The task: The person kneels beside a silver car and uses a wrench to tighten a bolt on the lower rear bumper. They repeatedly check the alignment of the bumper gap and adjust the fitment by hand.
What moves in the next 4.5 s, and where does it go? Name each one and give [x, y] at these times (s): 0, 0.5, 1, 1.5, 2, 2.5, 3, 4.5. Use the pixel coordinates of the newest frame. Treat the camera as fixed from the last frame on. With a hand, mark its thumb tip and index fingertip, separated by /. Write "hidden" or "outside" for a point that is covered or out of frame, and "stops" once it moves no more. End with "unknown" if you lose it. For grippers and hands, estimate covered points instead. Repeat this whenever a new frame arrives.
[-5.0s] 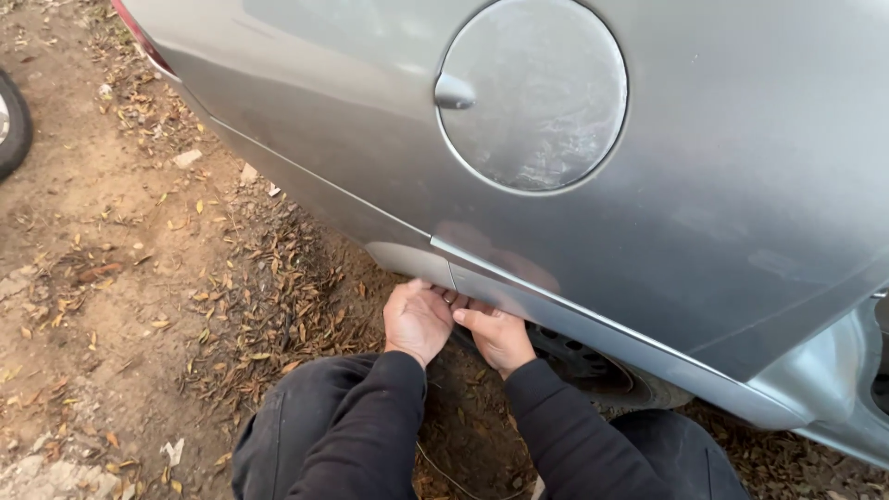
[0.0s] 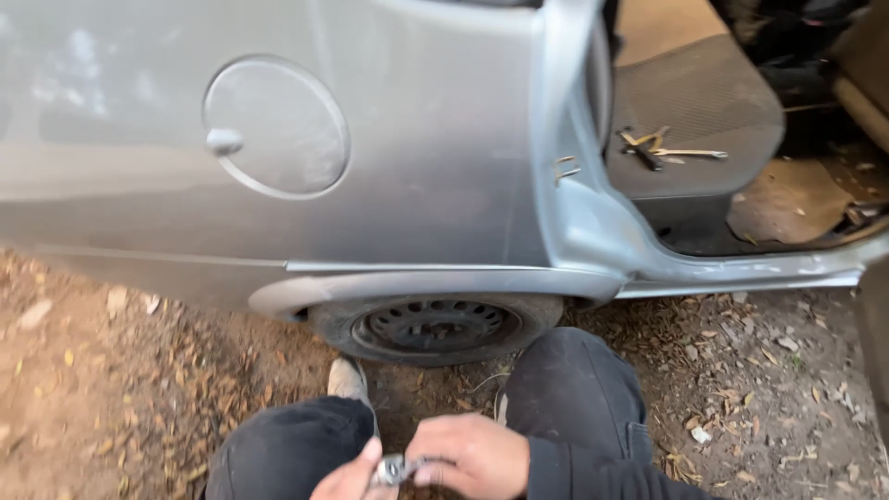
ratchet wrench with red and black handle: [411, 465] [396, 358] [382, 320] [387, 316] [389, 335] [400, 357] [400, 348] [390, 296]
left hand: [370, 443]/[375, 474] [359, 342]/[346, 384] [349, 296]/[363, 307] [346, 310]/[355, 322] [348, 345]/[352, 361] [382, 358]/[387, 376] [381, 343]/[376, 371] [340, 273]/[339, 255]
right hand: [421, 479]/[415, 466] [386, 359]/[389, 357] [393, 337]/[390, 334] [401, 328]/[401, 319] [402, 351]/[392, 329] [395, 370]/[382, 335] [389, 358]/[372, 329] [392, 291]/[389, 294]

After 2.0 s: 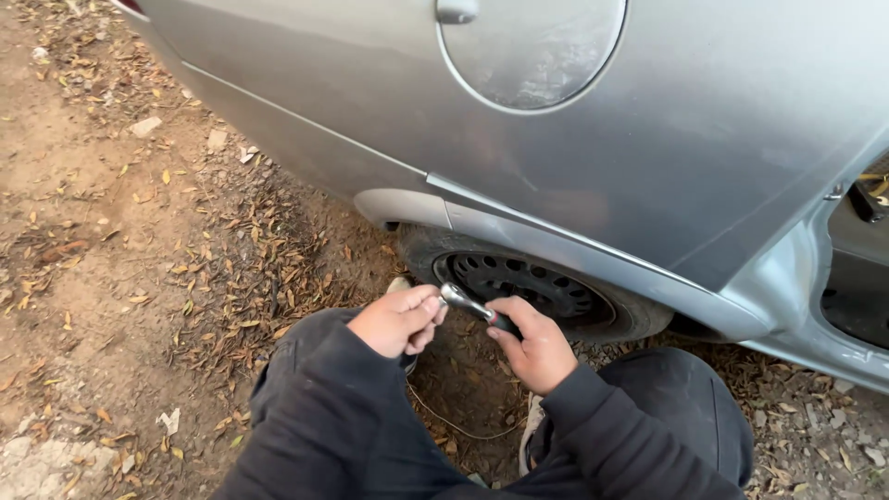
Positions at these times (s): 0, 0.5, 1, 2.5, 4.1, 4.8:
ratchet wrench with red and black handle: [479, 310] [483, 336] [484, 326] [481, 265] [483, 267] outside
left hand: [435, 304]/[435, 322] [462, 329]/[461, 349] [463, 312]/[452, 340] [448, 227]/[448, 206] [432, 233]/[437, 219] unknown
right hand: [490, 332]/[488, 306] [480, 350]/[479, 310] [474, 334]/[467, 299] [488, 262]/[481, 263] [483, 277]/[480, 280] outside

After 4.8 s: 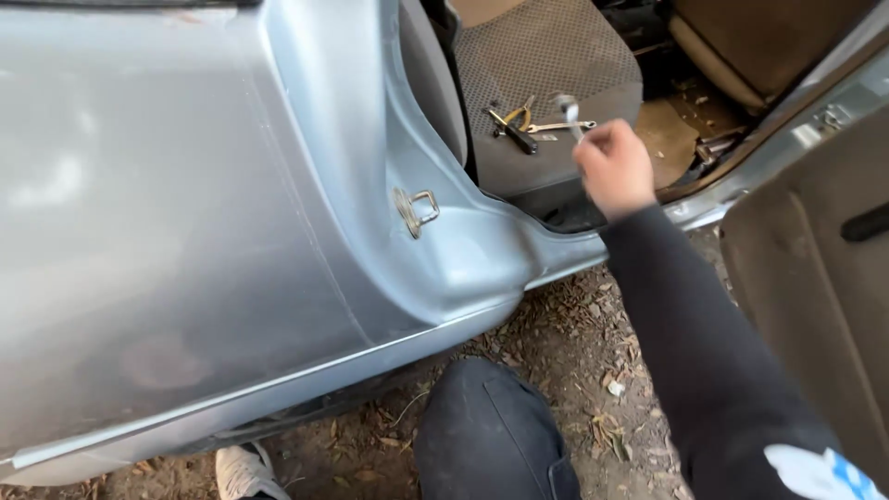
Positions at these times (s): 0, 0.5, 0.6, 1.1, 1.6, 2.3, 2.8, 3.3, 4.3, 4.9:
ratchet wrench with red and black handle: [576, 131] [552, 137] [547, 139] [524, 145] [524, 145] hidden hidden hidden hidden hidden
silver combination wrench: [558, 126] [550, 186] [548, 200] [538, 276] outside outside hidden hidden [229, 493] outside
right hand: [579, 146]/[586, 145] [518, 117]/[504, 102] unknown

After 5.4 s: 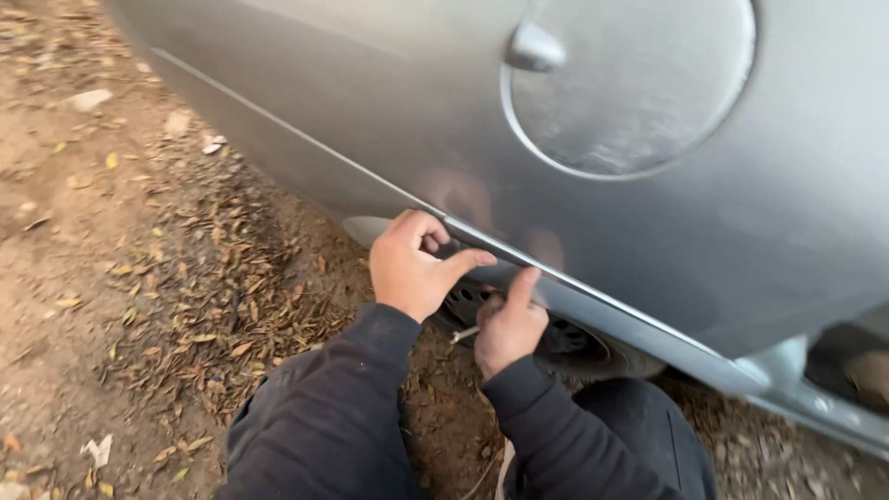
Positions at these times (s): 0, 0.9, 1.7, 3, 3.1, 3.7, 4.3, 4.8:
silver combination wrench: [468, 332] [458, 331] [420, 348] [412, 363] [422, 365] [475, 373] [464, 402] [448, 441]
left hand: [493, 259]/[442, 251] [467, 237]/[426, 245] [462, 244]/[412, 245] unknown
right hand: [536, 270]/[496, 284] [497, 265]/[478, 272] [441, 328]/[432, 322] [425, 370]/[424, 367] [429, 374]/[431, 372] [448, 399]/[453, 399] unknown

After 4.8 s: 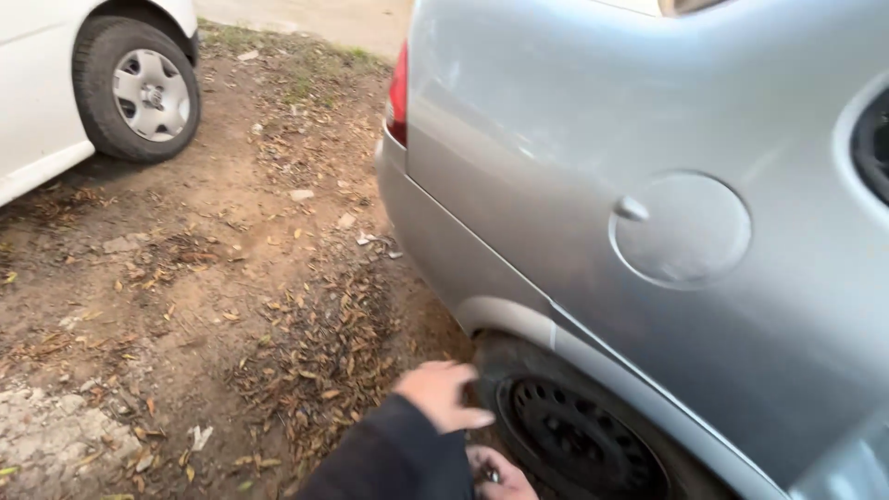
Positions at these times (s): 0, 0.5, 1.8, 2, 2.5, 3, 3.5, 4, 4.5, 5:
silver combination wrench: [489, 475] outside hidden hidden hidden hidden hidden hidden hidden hidden
left hand: [486, 419]/[472, 373] [437, 481]/[442, 448] [535, 296]/[518, 302] [537, 298]/[518, 303] [533, 298]/[515, 305] stops
right hand: [483, 490]/[464, 453] outside [533, 324]/[528, 315] [533, 327]/[530, 320] [523, 333]/[522, 325] [525, 330]/[523, 324] [524, 330]/[533, 308] [548, 325]/[543, 306] [550, 320]/[549, 304] [536, 325]/[547, 309]

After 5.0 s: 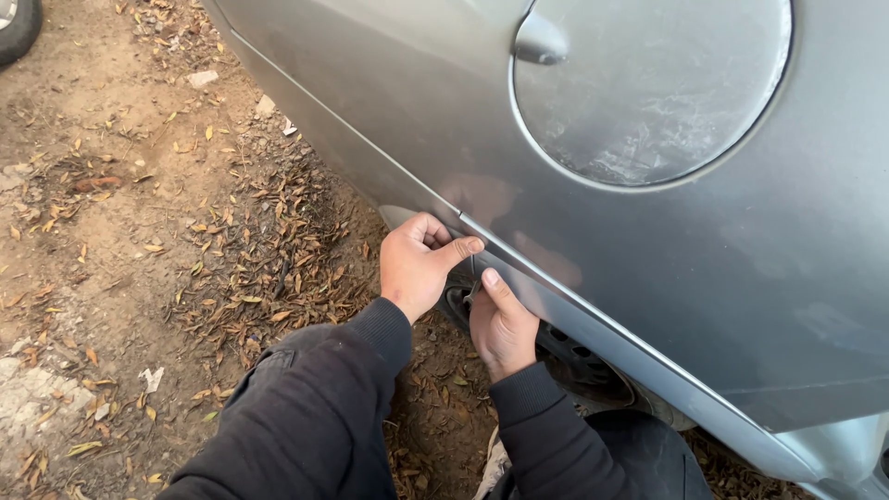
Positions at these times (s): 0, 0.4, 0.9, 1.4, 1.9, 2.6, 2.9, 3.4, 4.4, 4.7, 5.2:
silver combination wrench: hidden hidden hidden hidden [451, 299] [465, 276] [467, 274] [464, 274] [467, 273] [469, 274] [473, 312]
left hand: [476, 242]/[451, 250] [475, 285]/[468, 269] [457, 251]/[460, 239] [459, 247]/[461, 239] [423, 266]/[416, 273] [491, 247]/[439, 257] [490, 245]/[440, 259] [491, 247]/[436, 261] [487, 247]/[435, 262] [489, 247]/[437, 259] [498, 247]/[449, 252]
right hand: [489, 275]/[505, 245] [502, 273]/[503, 246] [498, 264]/[517, 241] [499, 255]/[510, 241] [508, 269]/[492, 274] [504, 275]/[487, 278] [502, 271]/[489, 270] [501, 280]/[493, 283] [501, 290]/[504, 251] [520, 297]/[497, 297] [499, 333]/[492, 333]

